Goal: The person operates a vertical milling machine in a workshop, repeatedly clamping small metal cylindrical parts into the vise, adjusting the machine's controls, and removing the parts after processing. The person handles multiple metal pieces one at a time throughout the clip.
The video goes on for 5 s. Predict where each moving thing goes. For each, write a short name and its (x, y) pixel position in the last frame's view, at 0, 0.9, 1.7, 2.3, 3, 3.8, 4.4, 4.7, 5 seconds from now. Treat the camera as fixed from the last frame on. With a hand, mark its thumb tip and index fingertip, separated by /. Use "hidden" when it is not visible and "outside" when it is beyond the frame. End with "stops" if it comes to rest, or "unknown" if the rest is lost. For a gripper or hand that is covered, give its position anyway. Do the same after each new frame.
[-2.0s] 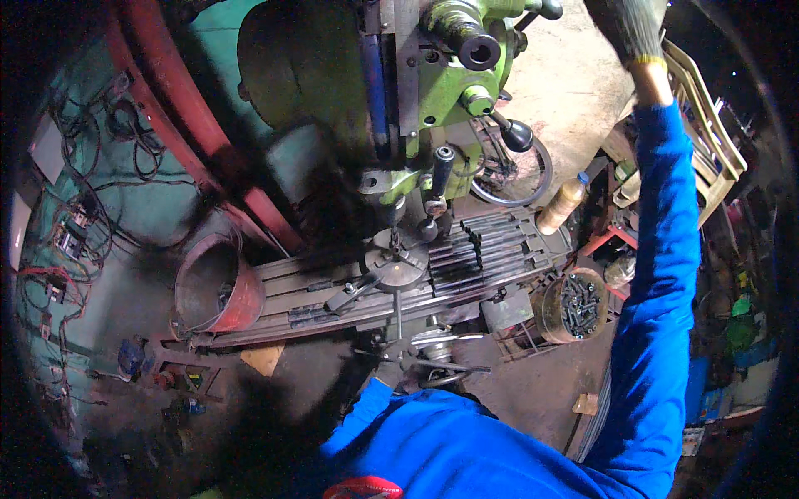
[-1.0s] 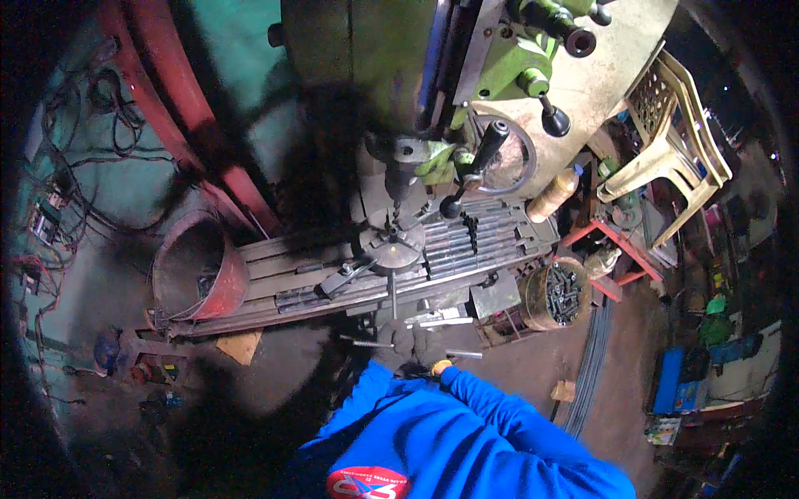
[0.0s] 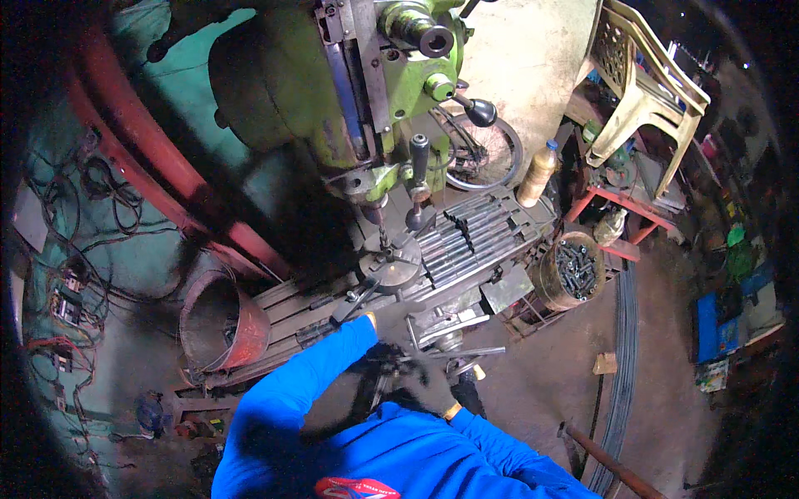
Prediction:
T-handle chuck key: (412, 334) (416, 338) (409, 330) (407, 322) (403, 306) stops
short metal sleeve: (386, 254) (386, 254) (389, 255) (396, 286) (404, 299) (417, 319) (410, 321) (417, 322) (397, 331)
left hand: (419, 308)/(421, 318) (413, 311)/(419, 322) (395, 308)/(407, 310) (406, 312)/(385, 294) (401, 303)/(398, 307) (434, 330)/(435, 331) (431, 325)/(435, 327) (435, 333)/(440, 326) (422, 332)/(423, 321)
right hand: (407, 372)/(417, 349) (403, 262)/(407, 246) (391, 263)/(395, 248) (399, 293)/(405, 278) (443, 335)/(443, 333) (448, 339)/(442, 330) (440, 340)/(438, 318) (446, 320)/(450, 315) (442, 329)/(445, 329)

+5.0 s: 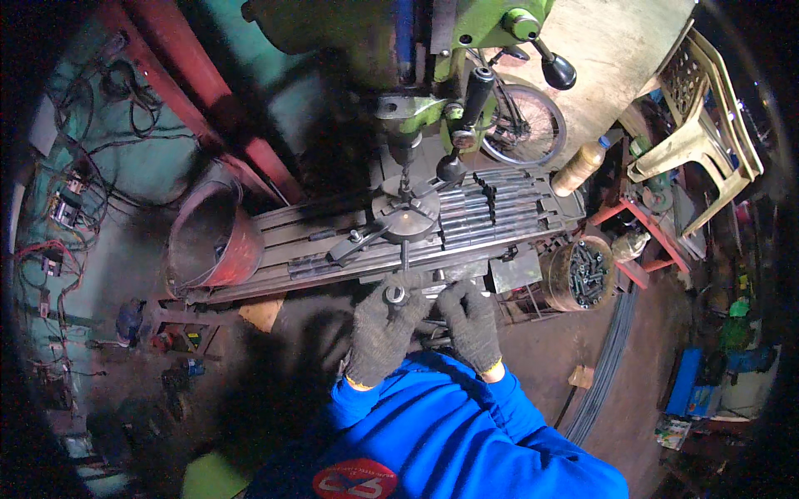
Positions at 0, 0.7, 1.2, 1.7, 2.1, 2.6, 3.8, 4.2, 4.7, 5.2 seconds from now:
short metal sleeve: (396, 297) (401, 300) (358, 287) (354, 284) (389, 291) (440, 299) (417, 303) (415, 298) (395, 301) (375, 300)
left hand: (422, 298)/(426, 285) (386, 303)/(391, 286) (344, 287)/(365, 282) (347, 276)/(371, 275) (398, 284)/(409, 278) (445, 314)/(456, 296) (406, 281)/(409, 266) (395, 285)/(398, 285) (384, 303)/(389, 286) (376, 308)/(383, 304)
right hand: (443, 299)/(445, 299) (397, 317)/(406, 295) (505, 282)/(436, 237) (404, 335)/(388, 284) (415, 335)/(452, 255) (447, 341)/(487, 270) (421, 321)/(444, 272) (408, 316)/(437, 269) (380, 316)/(423, 266) (356, 297)/(393, 256)

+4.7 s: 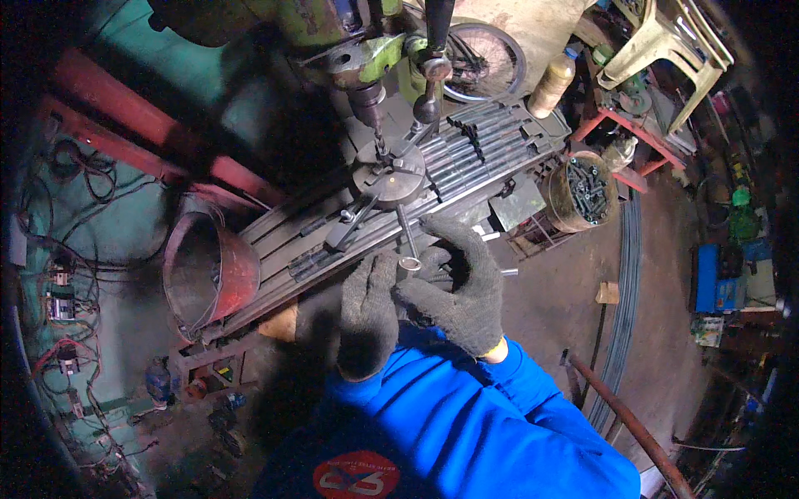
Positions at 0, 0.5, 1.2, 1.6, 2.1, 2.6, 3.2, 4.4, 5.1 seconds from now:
T-handle chuck key: (407, 235) (407, 235) (407, 235) (407, 235) (407, 235) (407, 235) (407, 235) (403, 244) (416, 266)
short metal sleeve: (408, 271) (387, 276) hidden hidden hidden hidden hidden hidden hidden
left hand: (397, 276)/(396, 257) (390, 284)/(396, 277) (307, 247)/(298, 234) (309, 222)/(298, 214) (313, 204)/(305, 195) (300, 209)/(293, 202) (382, 309)/(377, 307) (416, 264)/(422, 253) (415, 245)/(424, 237)
right hand: (398, 293)/(427, 224) (365, 281)/(391, 223) (473, 276)/(471, 263) (474, 290)/(473, 279) (477, 286)/(476, 276) (473, 237)/(472, 219) (454, 197)/(442, 184) (432, 290)/(436, 265) (411, 298)/(422, 274)

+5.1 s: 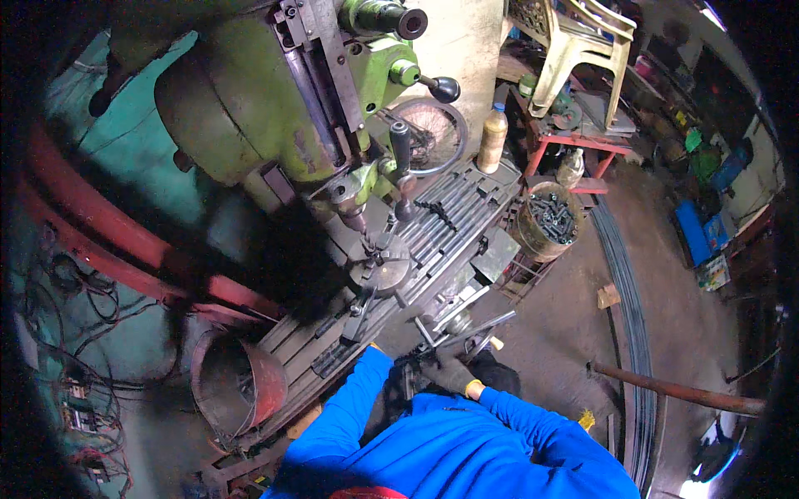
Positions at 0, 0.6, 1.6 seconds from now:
T-handle chuck key: (426, 334) (423, 330) (405, 327)
left hand: (419, 319)/(424, 311) (423, 337)/(416, 313) (428, 348)/(424, 344)
right hand: (428, 366)/(432, 343) (434, 368)/(424, 352) (467, 304)/(464, 300)

